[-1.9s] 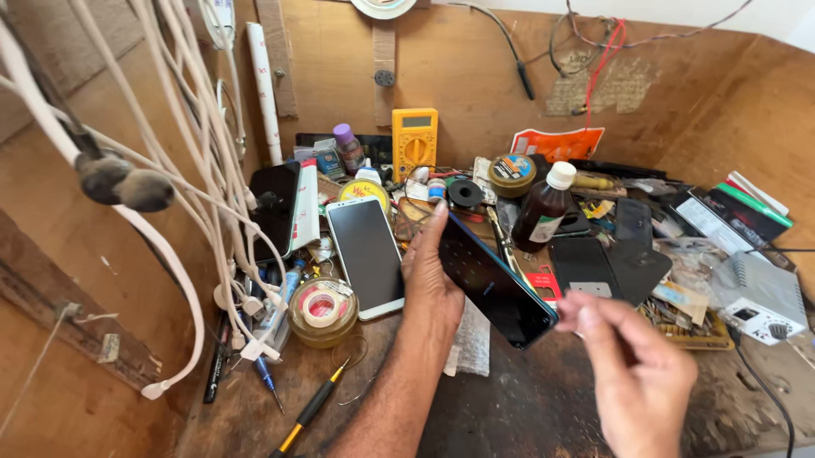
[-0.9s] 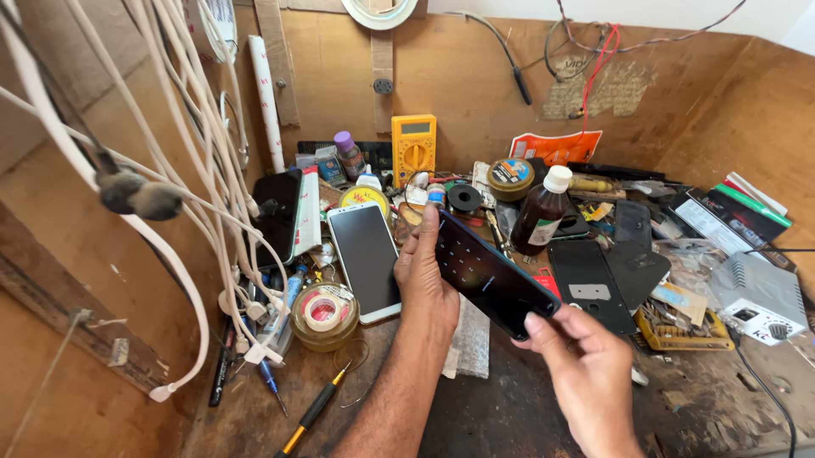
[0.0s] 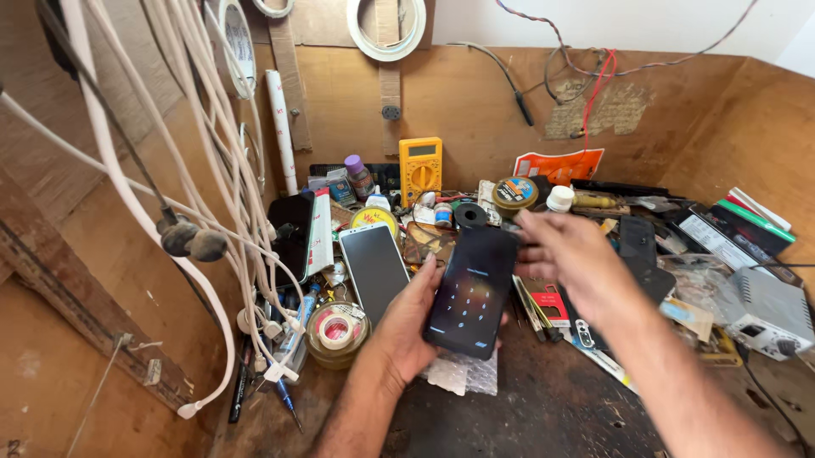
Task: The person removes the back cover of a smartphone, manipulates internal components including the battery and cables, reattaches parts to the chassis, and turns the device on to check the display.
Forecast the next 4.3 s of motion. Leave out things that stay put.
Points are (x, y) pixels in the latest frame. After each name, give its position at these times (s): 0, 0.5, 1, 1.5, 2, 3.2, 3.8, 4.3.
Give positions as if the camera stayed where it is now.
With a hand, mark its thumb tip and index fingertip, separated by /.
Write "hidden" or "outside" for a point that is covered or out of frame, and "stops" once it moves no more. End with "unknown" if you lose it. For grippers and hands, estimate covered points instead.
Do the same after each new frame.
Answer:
smartphone with exposed battery: (472, 290) (465, 269) (468, 273) stops
left hand: (431, 255)/(487, 274) (431, 268)/(453, 251) (435, 271)/(453, 252) stops
right hand: (526, 216)/(513, 226) (482, 309)/(482, 273) (496, 290)/(488, 275) (494, 291)/(489, 275) (483, 291)/(477, 274) (496, 277)/(483, 280) (486, 281)/(479, 275) (520, 275)/(494, 273)

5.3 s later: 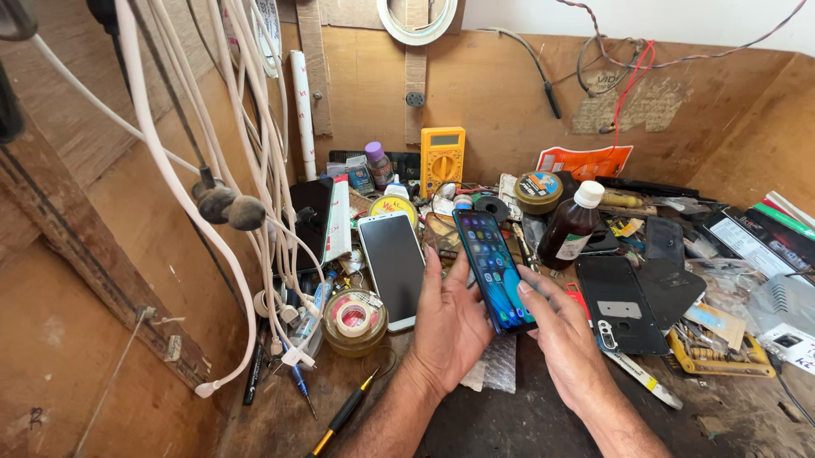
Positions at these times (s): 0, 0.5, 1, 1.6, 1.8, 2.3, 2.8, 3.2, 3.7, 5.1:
smartphone with exposed battery: (494, 270) (499, 273) (529, 322) (539, 268) (526, 282) (514, 292) (504, 293) (502, 292) (508, 299) (500, 281)
left hand: (423, 248)/(491, 233) (429, 248)/(494, 238) (469, 255)/(540, 279) (455, 225)/(482, 230) (470, 218)/(476, 214) (476, 223)/(483, 224) (476, 227)/(486, 227) (475, 224)/(484, 224) (473, 225)/(482, 224) (459, 209)/(472, 203)
right hand: (528, 287)/(515, 272) (539, 285)/(524, 273) (570, 259)/(553, 269) (605, 296)/(600, 278) (559, 326)/(562, 303) (553, 324)/(558, 305) (532, 302)/(535, 283) (519, 289)/(515, 266) (493, 260)/(483, 232) (543, 339)/(530, 300)

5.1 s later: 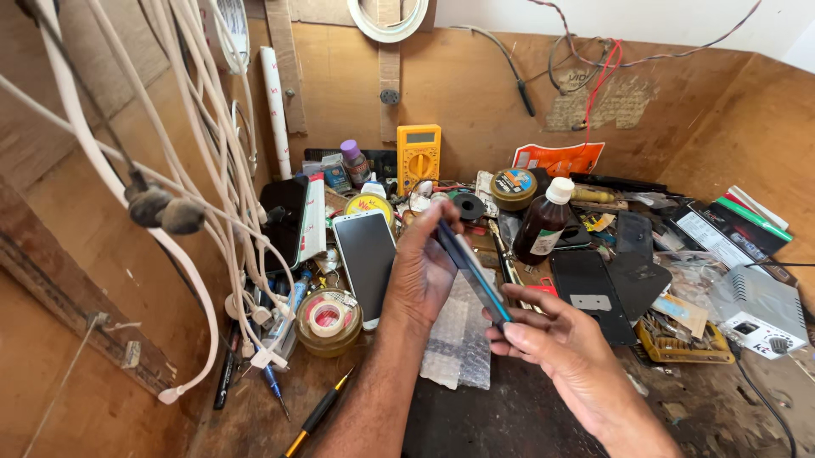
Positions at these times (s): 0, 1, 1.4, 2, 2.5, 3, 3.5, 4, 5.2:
smartphone with exposed battery: (472, 274) (486, 286) (492, 321) (477, 326) stops
left hand: (432, 203)/(446, 198) (461, 291)/(447, 263) (438, 335)/(429, 316) (452, 370)/(437, 320) (468, 347)/(457, 297) (499, 426)/(450, 297) (508, 411)/(466, 317) (503, 398)/(466, 318) (500, 391)/(462, 313)
right hand: (515, 330)/(504, 292) (567, 293)/(539, 290) (523, 293)/(512, 286) (488, 296)/(488, 286) (502, 315)/(495, 288) (506, 334)/(510, 286) (551, 348)/(536, 326) (561, 400)/(542, 375) (551, 393)/(545, 358)

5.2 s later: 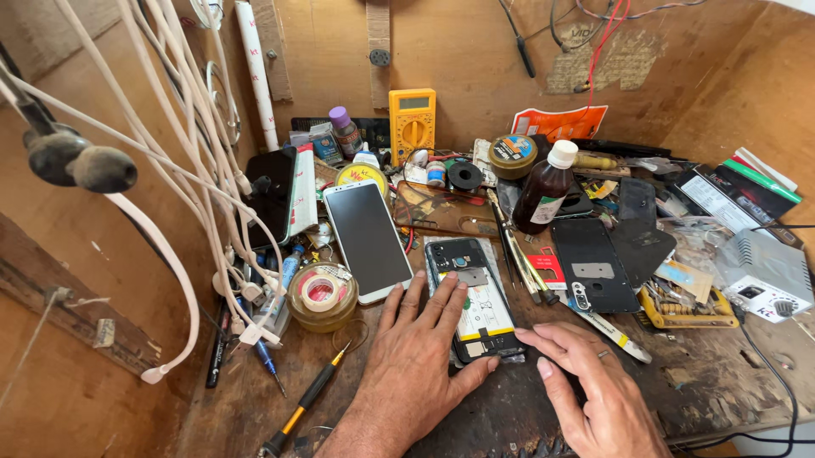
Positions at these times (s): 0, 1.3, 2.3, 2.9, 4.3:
left hand: (495, 364)/(456, 286) (491, 363)/(454, 282) (492, 363)/(454, 284) (490, 366)/(452, 286) (485, 379)/(439, 273)
right hand: (547, 364)/(541, 329) (524, 347)/(530, 342) (524, 352)/(531, 346) (516, 333)/(526, 332) (526, 350)/(532, 331)

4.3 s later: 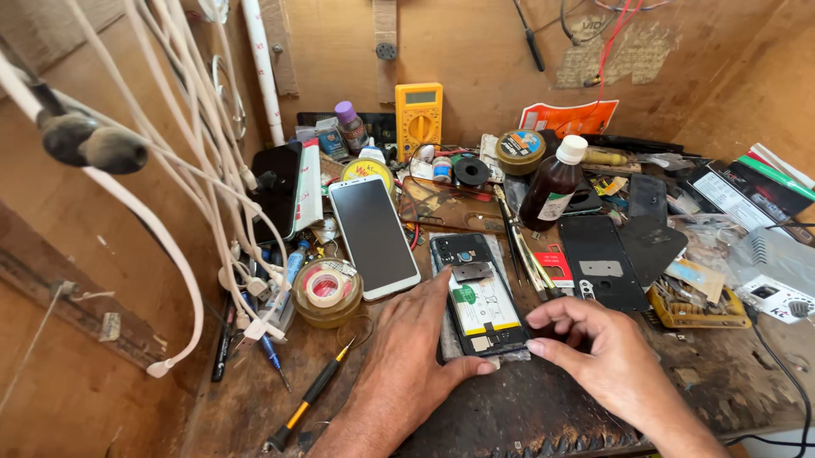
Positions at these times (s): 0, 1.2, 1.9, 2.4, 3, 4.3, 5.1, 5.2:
smartphone with exposed battery: (478, 294) (475, 289) (475, 289) (473, 287) (477, 287) (481, 326) stops
blue phone back cover with black inner side: (600, 261) (600, 261) (600, 261) (600, 261) (600, 261) (480, 236) (461, 234) (460, 234)
left hand: (488, 375)/(442, 268) (478, 366)/(451, 289) (474, 363)/(451, 289) (475, 360)/(449, 288) (474, 359)/(450, 285) (490, 262)/(498, 253) (470, 256)/(472, 247) (469, 259)/(471, 249)
right hand: (529, 346)/(535, 327) (514, 339)/(527, 337) (501, 342)/(531, 349) (500, 342)/(528, 345) (580, 294)/(591, 299) (572, 279)/(571, 266) (509, 318)/(505, 297) (508, 320)/(503, 297)

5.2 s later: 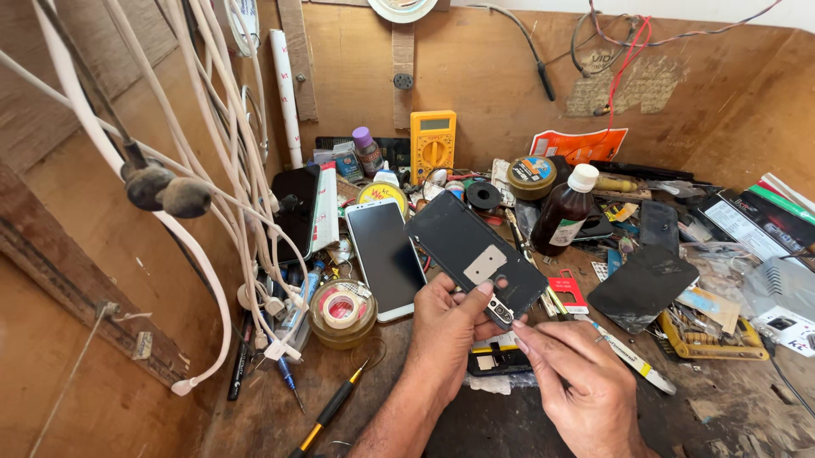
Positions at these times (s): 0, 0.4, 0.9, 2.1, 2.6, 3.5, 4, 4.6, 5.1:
blue phone back cover with black inner side: (478, 258) (512, 275) (554, 251) (528, 294) (480, 286) (498, 299) (517, 316) (511, 321) (512, 328)
left hand: (487, 284)/(489, 274) (507, 287)/(523, 280) (465, 245)/(505, 294) (567, 332)/(503, 221) (447, 249)/(494, 241) (471, 263)/(531, 257) (522, 268)/(517, 261) (525, 274)/(520, 263) (530, 280)/(522, 272)
right hand: (526, 347)/(521, 324) (567, 316)/(567, 280) (616, 243)/(615, 223) (569, 236)/(556, 234) (574, 246)/(559, 238) (552, 243)/(556, 236) (540, 252)/(536, 244) (535, 265)/(535, 249) (535, 255)/(535, 250)

